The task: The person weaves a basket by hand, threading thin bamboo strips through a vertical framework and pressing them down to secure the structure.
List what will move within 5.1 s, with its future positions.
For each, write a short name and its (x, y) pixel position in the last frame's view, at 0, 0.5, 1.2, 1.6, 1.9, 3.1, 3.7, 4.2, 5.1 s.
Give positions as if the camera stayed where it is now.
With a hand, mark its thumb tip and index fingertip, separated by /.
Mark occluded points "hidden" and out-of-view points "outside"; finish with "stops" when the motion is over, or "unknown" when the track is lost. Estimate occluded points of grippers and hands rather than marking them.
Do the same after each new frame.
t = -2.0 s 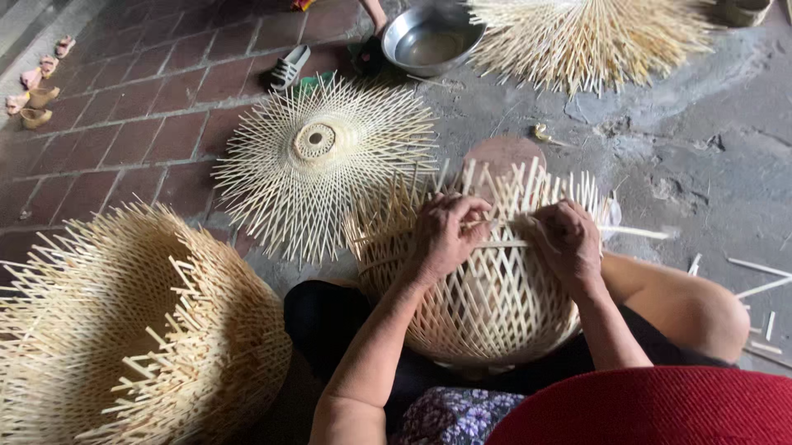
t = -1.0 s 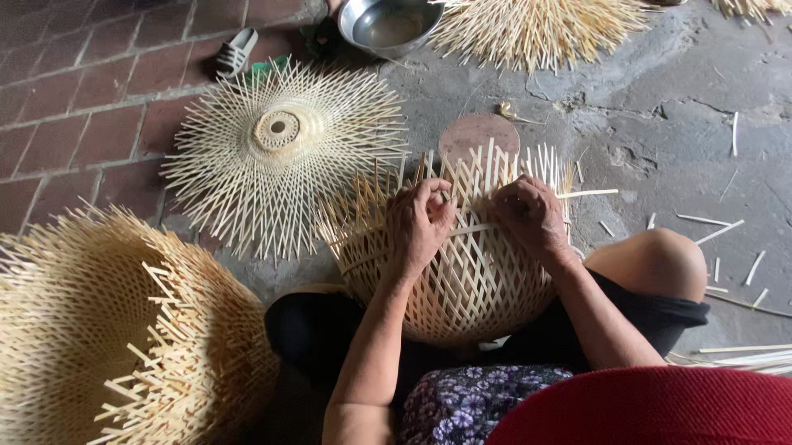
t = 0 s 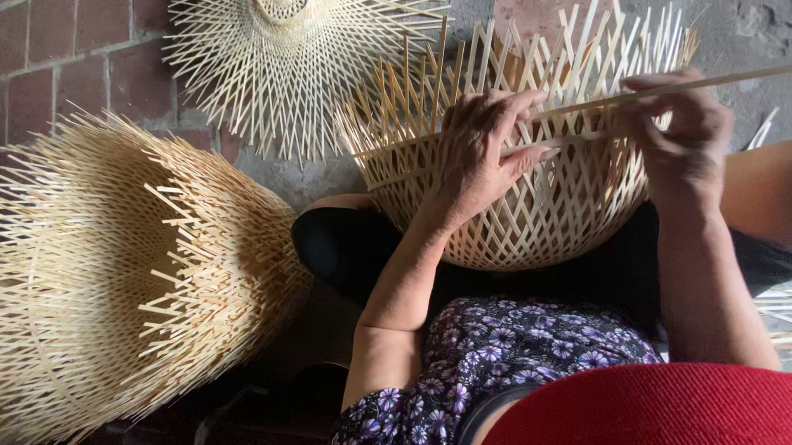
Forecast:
dome-shaped woven bamboo basket: (517, 155) (509, 159) (500, 156) (506, 160) (510, 157) (510, 154) (539, 169) (525, 172) (539, 169)
long thin bamboo strip: (631, 96) (614, 98) (599, 103) (613, 108) (608, 107) (643, 101) (624, 98) (656, 80) (692, 102)
left hand: (553, 157)/(539, 94) (548, 155)/(537, 108) (550, 154)/(535, 108) (552, 158)/(534, 102) (546, 160)/(547, 126) (548, 154)/(547, 103) (566, 146)/(568, 104) (553, 154)/(545, 113) (567, 154)/(566, 116)
right hand: (615, 99)/(620, 86) (559, 97)/(571, 89) (617, 111)/(624, 115) (601, 100)/(615, 98) (597, 104)/(614, 107) (638, 123)/(643, 110) (603, 95)/(612, 96) (627, 98)/(613, 94) (617, 101)/(629, 93)

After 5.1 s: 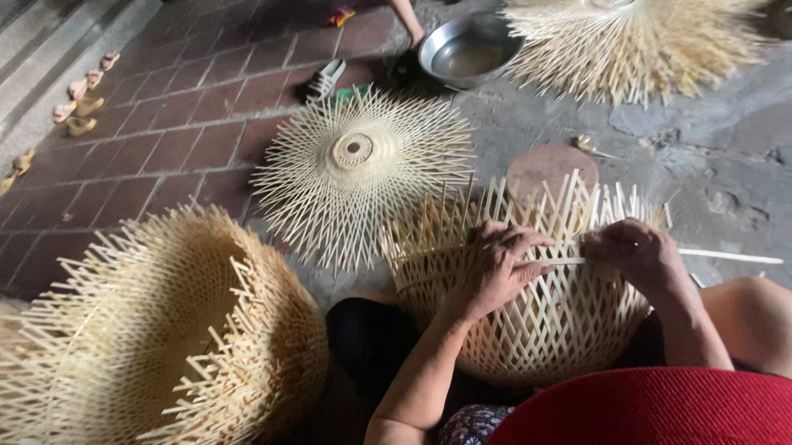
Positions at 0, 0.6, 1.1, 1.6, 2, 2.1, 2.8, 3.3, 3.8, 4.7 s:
dome-shaped woven bamboo basket: (530, 284) (516, 266) (516, 274) (510, 273) (513, 272) (513, 273) (519, 275) (518, 275) (523, 277) (513, 271)
long thin bamboo strip: (643, 248) (625, 236) (634, 250) (611, 246) (614, 242) (615, 245) (621, 238) (620, 236) (624, 240) (611, 239)
left hand: (551, 273)/(549, 244) (534, 261)/(535, 241) (537, 263)/(539, 245) (528, 263)/(533, 241) (536, 268)/(538, 247) (533, 266)/(537, 251) (543, 265)/(535, 242) (541, 265)/(537, 242) (528, 260)/(530, 242) (515, 266)/(506, 245)
right hand: (590, 241)/(600, 236) (593, 233)/(603, 231) (557, 225)/(553, 214) (551, 237)/(553, 227) (552, 233)/(547, 210) (548, 232)/(541, 212) (552, 218)/(550, 209) (538, 224)/(542, 212) (536, 216)/(536, 210) (566, 221)/(571, 214)

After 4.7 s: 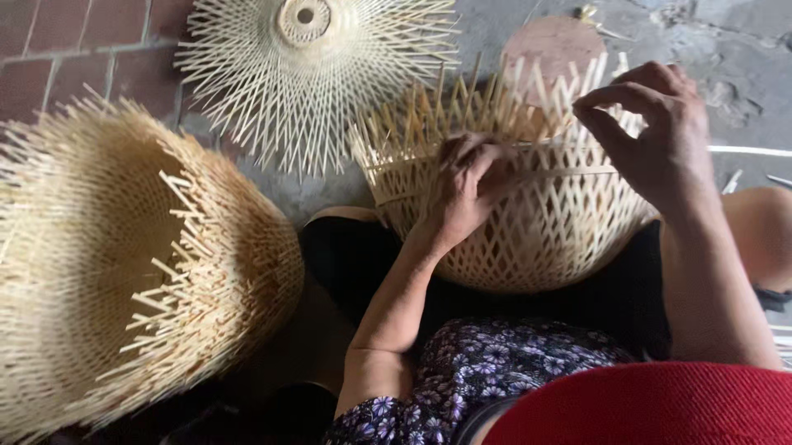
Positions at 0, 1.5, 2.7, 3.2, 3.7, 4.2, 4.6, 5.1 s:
dome-shaped woven bamboo basket: (510, 185) (495, 188) (509, 180) (485, 180) (503, 182) (503, 179) (503, 175) (494, 180)
long thin bamboo strip: (631, 146) (620, 147) (617, 147) (591, 151) (587, 148) (583, 143) (581, 140) (565, 150)
left hand: (512, 180)/(505, 155) (522, 186)/(514, 166) (491, 164)/(471, 119) (486, 153)/(470, 158) (490, 160)/(478, 155) (487, 159)/(479, 155) (491, 185)/(472, 151) (480, 198)/(466, 151)
right hand: (580, 124)/(586, 115) (525, 130)/(526, 112) (609, 145)/(621, 146) (585, 138)/(572, 145) (596, 146)/(608, 155) (589, 137)/(606, 146) (596, 140)/(611, 147) (514, 150)/(515, 139)

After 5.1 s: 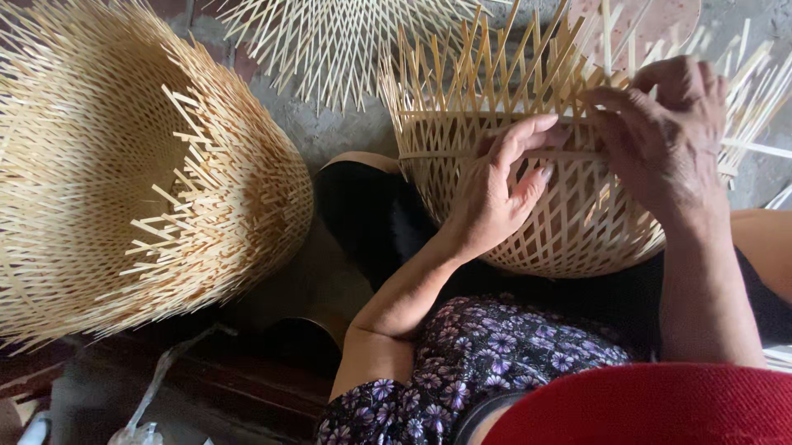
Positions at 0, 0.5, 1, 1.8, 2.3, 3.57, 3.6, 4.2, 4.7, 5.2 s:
dome-shaped woven bamboo basket: (567, 155) (559, 151) (552, 152) (537, 150) (529, 146) (528, 168) (524, 169) (559, 223) (542, 131) (634, 128)
long thin bamboo strip: (668, 131) (647, 127) (640, 129) (672, 131) (736, 126) (737, 156) (735, 155) (689, 249) outside hidden
left hand: (548, 173)/(548, 116) (535, 165)/(544, 119) (531, 163)/(525, 114) (461, 132)/(433, 97) (407, 136)/(383, 119) (421, 138)/(418, 131) (421, 137)/(419, 131) (330, 217)/(339, 212) (409, 129)/(423, 131) (499, 72)/(521, 79)
right hand: (593, 120)/(602, 107) (611, 120)/(607, 104) (607, 119)/(589, 102) (682, 170)/(723, 151) (696, 165)/(721, 132) (749, 177)/(713, 161) (747, 177)/(712, 158) (699, 234)/(656, 221) (728, 160)/(688, 155) outside/(754, 88)

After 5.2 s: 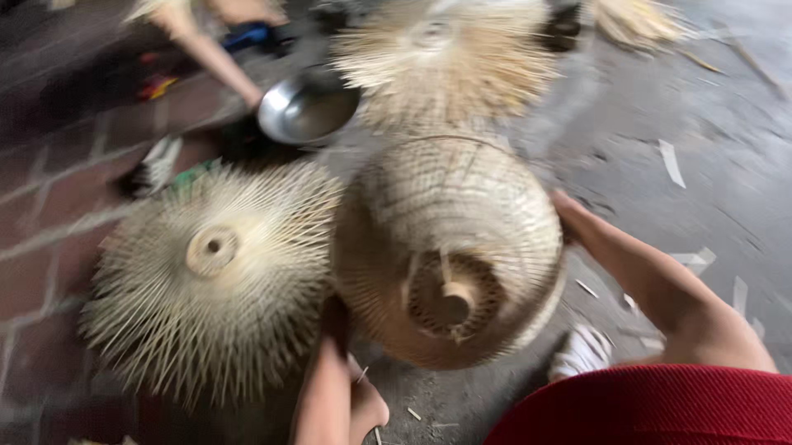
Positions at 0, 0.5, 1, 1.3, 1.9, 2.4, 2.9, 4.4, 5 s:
dome-shaped woven bamboo basket: (448, 251) (459, 257) (441, 277) (440, 270) (452, 246) (447, 260) (454, 260) (450, 279) (455, 282)
left hand: (336, 269)/(359, 260) (334, 276)/(357, 269) (311, 291)/(331, 275) (309, 292)/(319, 273) (327, 287)/(329, 274) (315, 279)/(311, 268) (325, 260)/(326, 253) (339, 217)/(344, 215) (352, 207)/(360, 204)
right hand: (514, 174)/(491, 192) (502, 184)/(483, 207) (536, 193)/(518, 207) (523, 189)/(508, 190) (515, 160)/(505, 164) (516, 181)/(509, 183) (505, 178)/(501, 177) (496, 189)/(491, 192) (497, 187)/(491, 188)

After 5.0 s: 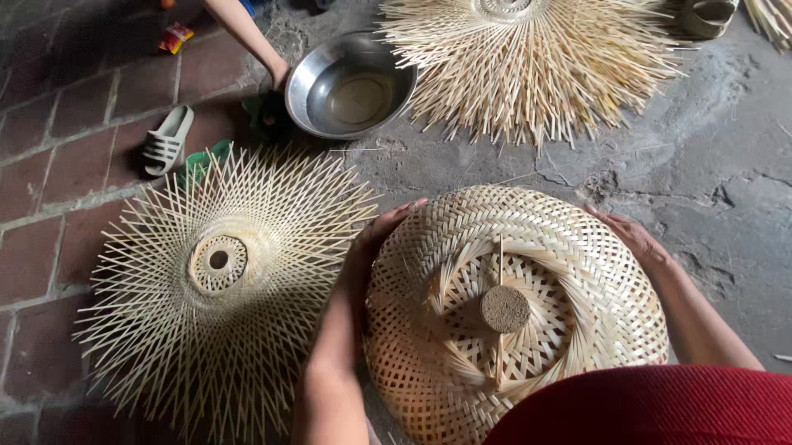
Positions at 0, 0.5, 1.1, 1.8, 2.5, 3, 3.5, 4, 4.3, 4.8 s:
dome-shaped woven bamboo basket: (515, 314) (507, 322) (496, 329) (478, 306) (471, 313) (467, 301) (472, 318) (457, 272) (433, 217) (474, 276)
long thin bamboo strip: hidden hidden hidden hidden hidden hidden hidden hidden outside (575, 136)
left hand: (412, 204)/(421, 199) (421, 198)/(432, 199) (421, 193)/(435, 197) (420, 181)/(430, 184) (366, 197)/(366, 190) (320, 228)/(321, 217) (287, 244)/(286, 227) (265, 255)/(258, 229) (239, 269)/(226, 235) (271, 306)/(245, 269)
right hand: (595, 211)/(582, 207) (587, 217)/(576, 212) (576, 212)/(559, 203) (565, 190)/(558, 199) (616, 248)/(585, 239) (636, 272)/(617, 259) (631, 285)/(593, 292) (760, 248)/(683, 203) (766, 194)/(675, 149) (593, 209)/(567, 206)

